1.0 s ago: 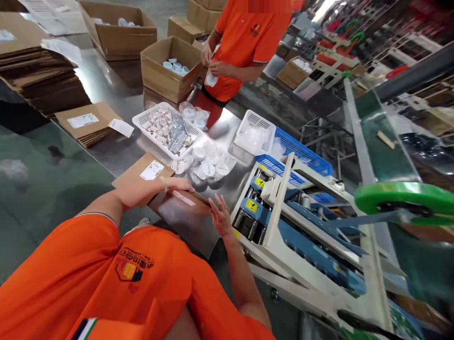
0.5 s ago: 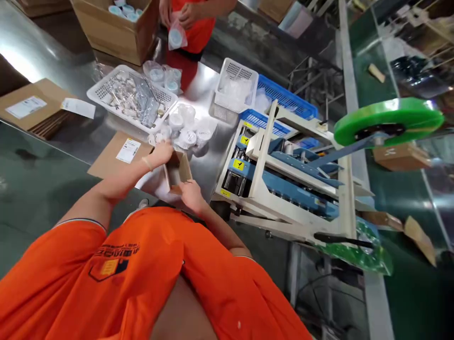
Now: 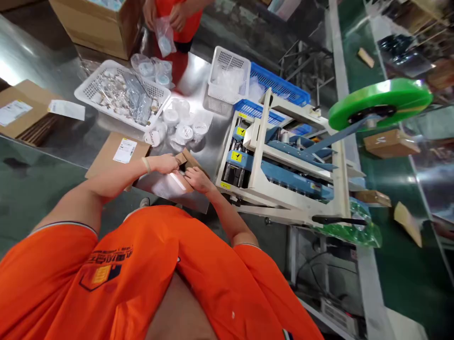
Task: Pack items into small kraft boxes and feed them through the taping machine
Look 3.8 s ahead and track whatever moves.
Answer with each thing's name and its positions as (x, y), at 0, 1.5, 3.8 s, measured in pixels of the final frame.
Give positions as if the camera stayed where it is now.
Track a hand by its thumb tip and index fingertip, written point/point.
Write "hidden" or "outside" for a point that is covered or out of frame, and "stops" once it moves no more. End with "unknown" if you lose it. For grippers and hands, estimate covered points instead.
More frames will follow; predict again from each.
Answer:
left hand: (177, 172)/(173, 170) (172, 178)/(171, 155) (184, 177)/(177, 175)
right hand: (186, 176)/(185, 179) (180, 131)/(187, 125) (166, 108)/(164, 103)

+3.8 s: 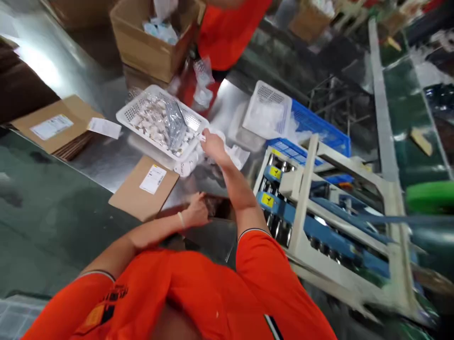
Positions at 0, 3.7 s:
right hand: (204, 145)/(202, 138) (179, 109)/(174, 102)

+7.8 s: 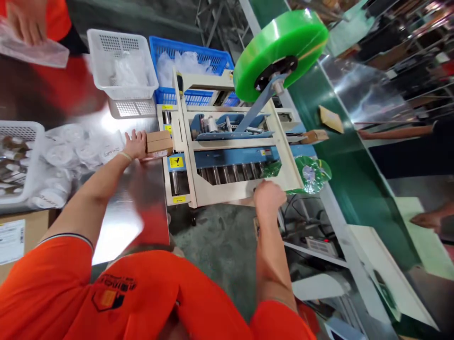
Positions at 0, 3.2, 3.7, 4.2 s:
black crank handle: (261, 194) (266, 187) (271, 184) (283, 188)
left hand: (157, 155)/(142, 132) (157, 153)/(144, 133) (162, 151)/(152, 129) (165, 152)/(155, 130)
right hand: (270, 188)/(269, 193) (274, 183)/(276, 190) (278, 173)/(280, 179) (293, 173)/(293, 178)

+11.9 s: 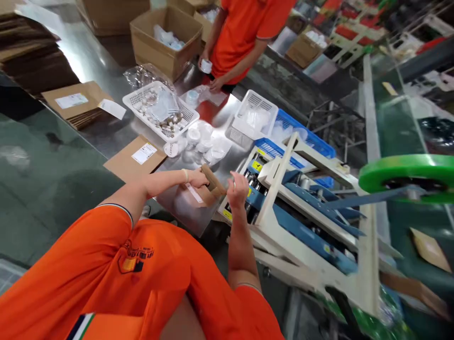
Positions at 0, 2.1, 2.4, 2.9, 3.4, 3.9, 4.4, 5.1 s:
small kraft box: (206, 187) (178, 183) (178, 183) (181, 182) (181, 182) stops
clear bag of round white parts: (213, 155) (210, 180) (205, 178) (211, 178) (216, 177) (191, 169) (183, 182) (178, 181)
left hand: (201, 189)/(202, 188) (178, 192)/(171, 169) (176, 192)/(171, 169) (178, 192)/(175, 168) (178, 191)/(177, 167) (179, 192)/(175, 162) (179, 195)/(179, 172) (180, 192)/(176, 163)
right hand: (221, 182)/(220, 177) (217, 179)/(218, 183) (195, 191)/(204, 177) (206, 181)/(218, 172) (232, 169)/(227, 174) (215, 157)/(205, 163) unknown

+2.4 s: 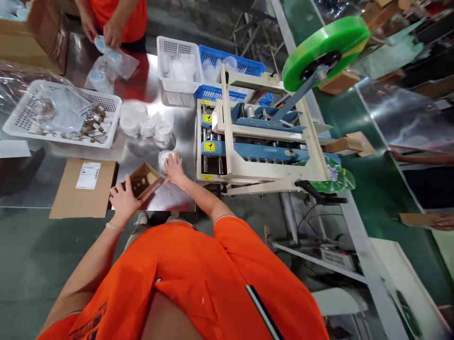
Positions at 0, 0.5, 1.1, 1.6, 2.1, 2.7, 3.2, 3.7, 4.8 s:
clear bag of round white parts: (167, 161) (173, 158) (174, 155) (140, 165) (145, 181) (139, 183) (142, 182) hidden hidden
left hand: (146, 193)/(126, 175) (148, 191)/(130, 172) (148, 190)/(131, 170) (149, 191)/(126, 166) (151, 193)/(137, 173) (151, 191)/(127, 166) (151, 192)/(147, 175) (145, 191)/(152, 184) (142, 191)/(143, 179)
right hand: (167, 178)/(166, 160) (171, 162)/(177, 147) (184, 137)/(183, 145) (156, 139)/(153, 149) unknown

